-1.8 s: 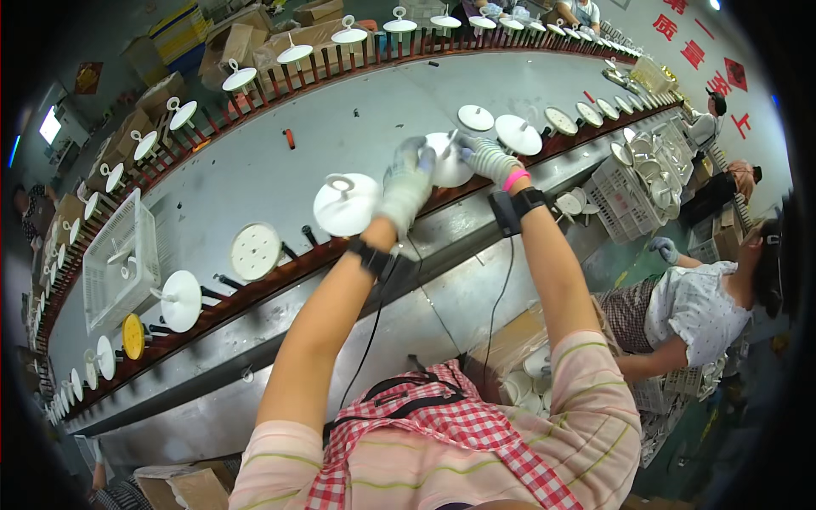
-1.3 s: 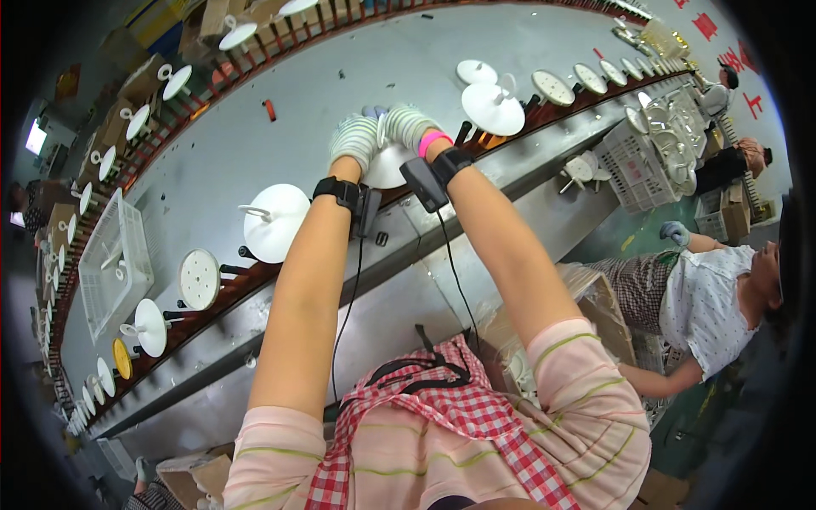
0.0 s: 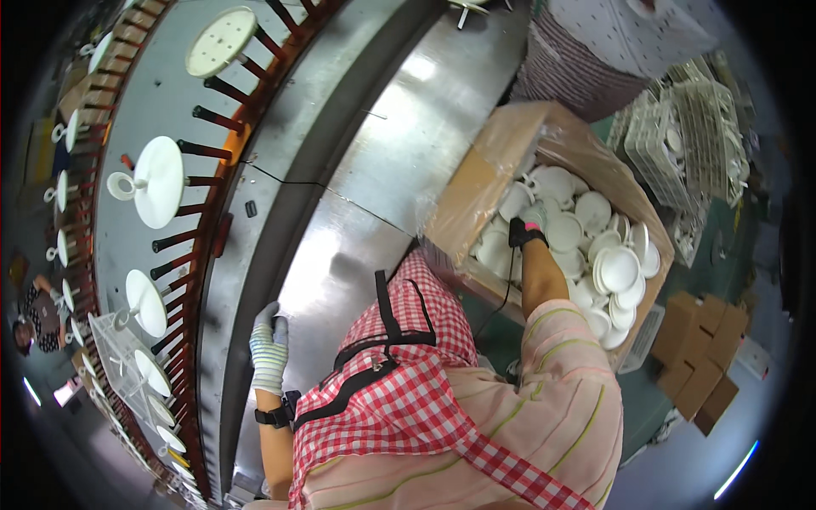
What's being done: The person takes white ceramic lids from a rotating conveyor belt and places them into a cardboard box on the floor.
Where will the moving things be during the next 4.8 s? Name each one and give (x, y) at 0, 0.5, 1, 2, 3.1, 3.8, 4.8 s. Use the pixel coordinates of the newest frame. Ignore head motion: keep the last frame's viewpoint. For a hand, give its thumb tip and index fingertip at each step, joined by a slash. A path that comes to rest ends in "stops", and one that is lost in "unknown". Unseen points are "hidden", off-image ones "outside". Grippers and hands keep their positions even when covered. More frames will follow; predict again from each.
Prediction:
white lid with ring handle: hidden (302, 412) (191, 487) (114, 110) (124, 292) (131, 354) (137, 415)
left hand: (280, 315)/(274, 303) (321, 355)/(317, 310) (226, 380)/(191, 362) (233, 394)/(216, 380) (123, 217)/(129, 205) (134, 274)/(132, 269) (194, 410)/(179, 400)
right hand: (524, 203)/(533, 199) (417, 309)/(414, 291) (224, 385)/(203, 342) (180, 19)/outside (146, 186)/(147, 169) (123, 312)/(121, 295) (483, 365)/(493, 358)

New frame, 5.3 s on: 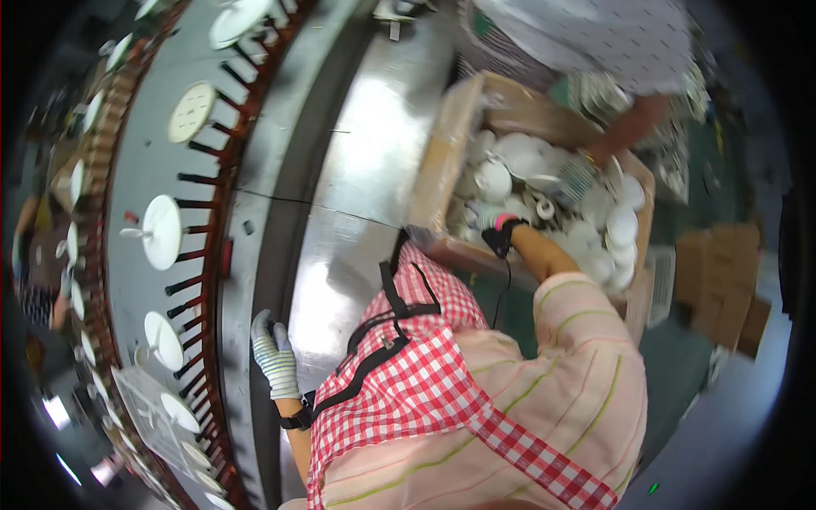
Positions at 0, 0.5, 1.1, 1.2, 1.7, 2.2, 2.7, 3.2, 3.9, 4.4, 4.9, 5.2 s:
white lid with ring handle: hidden hidden (96, 315) (92, 369) (166, 121) (136, 189) (160, 148) (153, 205) (152, 260) (126, 344) stops
white lid with ring handle: hidden hidden hidden hidden hidden hidden hidden hidden hidden (600, 137) (584, 149) (542, 127)
left hand: (275, 323)/(265, 310) (287, 321)/(280, 312) (262, 226)/(271, 193) (233, 251)/(242, 219) (234, 287)/(246, 263) (166, 200)/(171, 191) (181, 132)/(172, 138) (154, 180)/(158, 184) (149, 250)/(141, 240) (169, 297)/(160, 300) (357, 171)/(353, 156) (409, 164)/(398, 139)
right hand: (470, 220)/(469, 204) (477, 186)/(477, 176) (299, 197)/(284, 167) (258, 242)/(236, 210) (209, 64)/(216, 45) (200, 132)/(193, 124) (163, 135)/(171, 130) (157, 180)/(163, 175) (159, 241)/(160, 229) (517, 149)/(522, 143) (578, 150)/(585, 139) (554, 138)/(549, 132)

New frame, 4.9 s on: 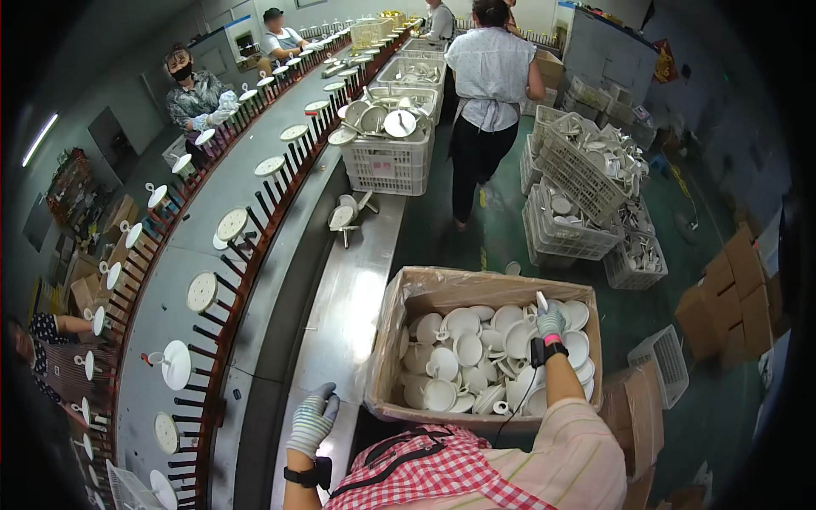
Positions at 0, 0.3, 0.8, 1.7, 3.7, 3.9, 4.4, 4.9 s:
white lid with ring handle: (542, 306) (478, 328) (310, 409) (191, 300) hidden hidden hidden hidden
white lid with ring handle: hidden hidden hidden hidden hidden (592, 344) (593, 339) (583, 313)
left hand: (334, 394)/(330, 381) (372, 388)/(362, 365) (332, 392)/(344, 393) (261, 381)/(271, 366) (193, 415)/(177, 415) (253, 396)/(253, 391) (283, 392)/(287, 389) (311, 390)/(315, 384)
right hand: (540, 306)/(544, 292) (498, 325)/(496, 318) (358, 391)/(358, 352) (241, 239)/(245, 227) (562, 360)/(567, 361) (575, 351)/(582, 347) (603, 343)/(611, 335) (553, 307)/(546, 297)

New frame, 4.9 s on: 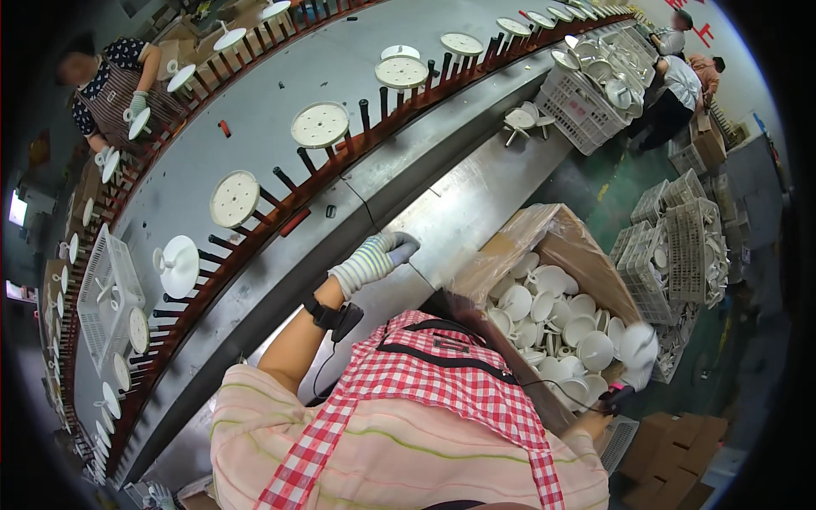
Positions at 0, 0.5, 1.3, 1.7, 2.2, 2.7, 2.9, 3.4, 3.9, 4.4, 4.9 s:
white lid with ring handle: (637, 344) (409, 190) (279, 168) (245, 219) (142, 351) stops
white lid with ring handle: hidden hidden hidden hidden hidden (555, 286) (545, 281) (323, 156) (290, 138) (283, 152) (147, 290)
left hand: (417, 246)/(417, 241) (411, 176)/(415, 160) (304, 133)/(301, 134) (236, 185)/(235, 178) (285, 268)/(278, 257) (412, 294)/(413, 282) (460, 283)/(457, 256) (368, 135)/(356, 121) (315, 92)/(322, 109) (274, 142)/(264, 129) (332, 280)/(332, 264)
right hand: (622, 321)/(620, 310) (430, 188)/(429, 157) (300, 134)/(302, 122) (240, 174)/(248, 168) (503, 276)/(503, 270) (544, 307)/(545, 302) (562, 291)/(559, 278) (401, 120)/(399, 103) (344, 116)/(347, 97) (309, 154)/(311, 147) (525, 275)/(520, 273)

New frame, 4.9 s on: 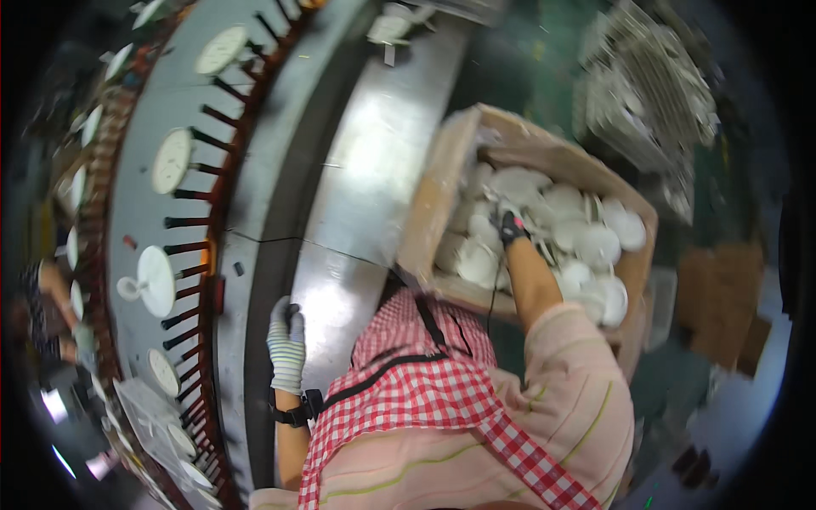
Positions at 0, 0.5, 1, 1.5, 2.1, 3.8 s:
white lid with ring handle: hidden hidden (488, 157) (143, 202) (202, 197) outside
left hand: (291, 321)/(283, 307) (326, 320)/(317, 308) (319, 328)/(315, 318) (200, 164)/(201, 154) (201, 160)/(196, 161) (316, 312)/(318, 314)
right hand: (482, 192)/(475, 192) (488, 189)/(480, 190) (510, 147)/(518, 132) (223, 86)/(209, 85) (187, 144)/(202, 137) (479, 220)/(477, 221)

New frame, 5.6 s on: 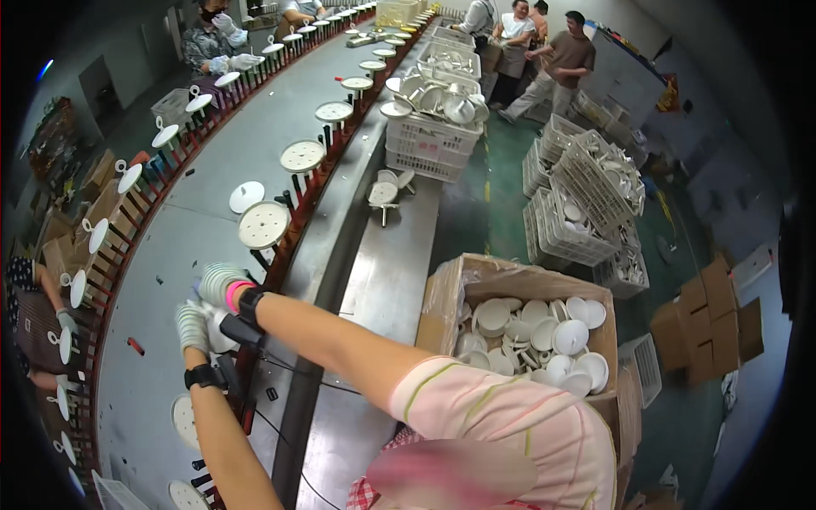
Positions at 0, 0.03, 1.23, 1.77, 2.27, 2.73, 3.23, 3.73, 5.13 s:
white lid with ring handle: (219, 329) (223, 329) outside stops
white lid with ring handle: hidden hidden (498, 312) (360, 302) (262, 233) (245, 284) (195, 323) (215, 354) (200, 482)
left hand: (205, 304)/(196, 304) (202, 307)/(194, 307) (380, 396)/(372, 384) (362, 303)/(356, 283) (251, 234)/(260, 231) (234, 258)/(222, 247) (181, 318)/(172, 316) (184, 369)/(170, 345) (320, 330)/(298, 309)
right hand: (202, 291)/(207, 288) (201, 295)/(207, 291) (500, 315)/(498, 315) (375, 285)/(363, 269) (274, 212)/(281, 200) (226, 242)/(237, 241) (374, 327)/(367, 313) (506, 290)/(505, 282) (290, 224)/(286, 210)

